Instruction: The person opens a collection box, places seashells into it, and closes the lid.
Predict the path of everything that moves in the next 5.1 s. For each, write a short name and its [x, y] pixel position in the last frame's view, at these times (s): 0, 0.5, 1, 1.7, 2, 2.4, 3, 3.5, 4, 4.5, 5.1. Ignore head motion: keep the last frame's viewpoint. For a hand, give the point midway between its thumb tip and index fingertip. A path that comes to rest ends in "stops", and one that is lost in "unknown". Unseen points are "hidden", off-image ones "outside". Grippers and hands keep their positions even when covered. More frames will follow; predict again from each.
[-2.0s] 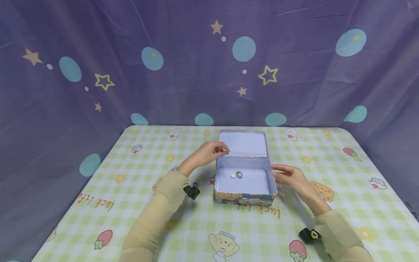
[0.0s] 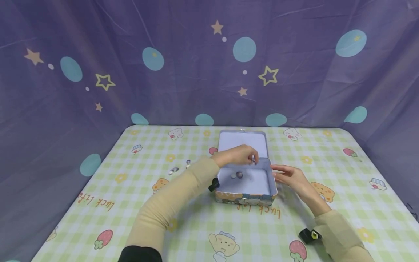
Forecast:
small purple-gray seashell: [254, 160] [256, 176] stops
left hand: [250, 163] [250, 162] [243, 160] [220, 163] [210, 167] [202, 173] [195, 180] [193, 184] stops

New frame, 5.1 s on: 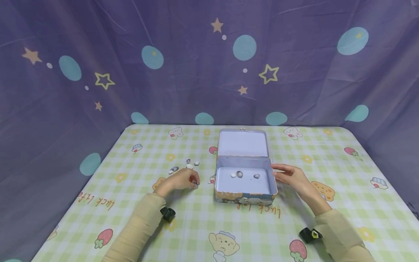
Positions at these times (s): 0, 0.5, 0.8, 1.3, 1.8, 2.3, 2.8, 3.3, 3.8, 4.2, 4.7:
gray and white seashell: [195, 183] [196, 184] [196, 182] [199, 172] [207, 162] [217, 156] [231, 154] [243, 158] [250, 163] [247, 174] [247, 174]
left hand: [193, 186] [193, 186] [193, 184] [195, 172] [202, 162] [213, 157] [228, 155] [240, 158] [248, 163] [247, 164] [238, 160]

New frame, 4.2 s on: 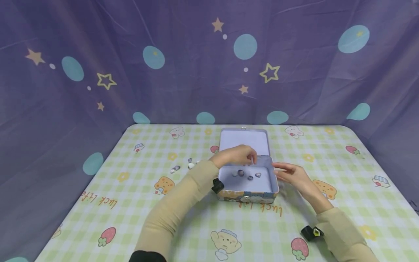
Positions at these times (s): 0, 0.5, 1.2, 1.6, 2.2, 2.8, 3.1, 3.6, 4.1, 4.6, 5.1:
left hand: [248, 163] [239, 159] [215, 156] [199, 155] [181, 158] [170, 166] [168, 168] stops

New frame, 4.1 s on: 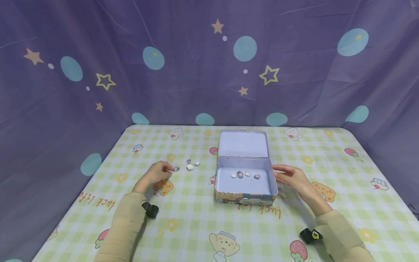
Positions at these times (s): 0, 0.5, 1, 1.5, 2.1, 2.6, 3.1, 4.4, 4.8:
small cream-white seashell: [171, 171] [172, 171] [171, 170] [174, 169] [188, 167] [204, 164] [216, 166] [228, 166] [223, 179]
left hand: [167, 172] [167, 172] [167, 172] [169, 170] [184, 167] [199, 165] [212, 166] [223, 166] [223, 165]

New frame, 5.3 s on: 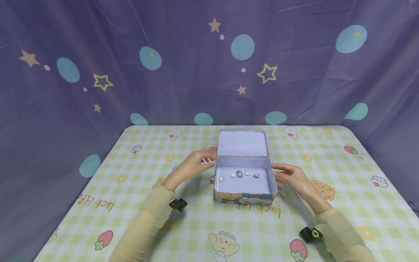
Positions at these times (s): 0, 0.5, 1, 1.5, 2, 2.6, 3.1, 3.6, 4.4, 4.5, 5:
dark purple-gray seashell: [175, 169] [175, 169] [175, 169] [175, 169] [175, 169] [176, 168] [176, 169] [175, 169] [178, 169] [179, 169] [188, 168]
left hand: [211, 161] [196, 157] [186, 160] [177, 163] [174, 166] [172, 167] [173, 168] [172, 169] [175, 168] [176, 167] [186, 165]

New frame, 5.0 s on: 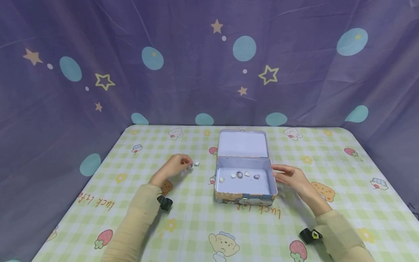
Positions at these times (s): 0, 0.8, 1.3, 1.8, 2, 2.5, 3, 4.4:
dark purple-gray seashell: [189, 167] [205, 162] [212, 161] [221, 163] [223, 165] [228, 170] [230, 175] [226, 185]
left hand: [187, 165] [201, 161] [210, 160] [219, 162] [221, 164] [226, 168] [228, 174] [199, 159]

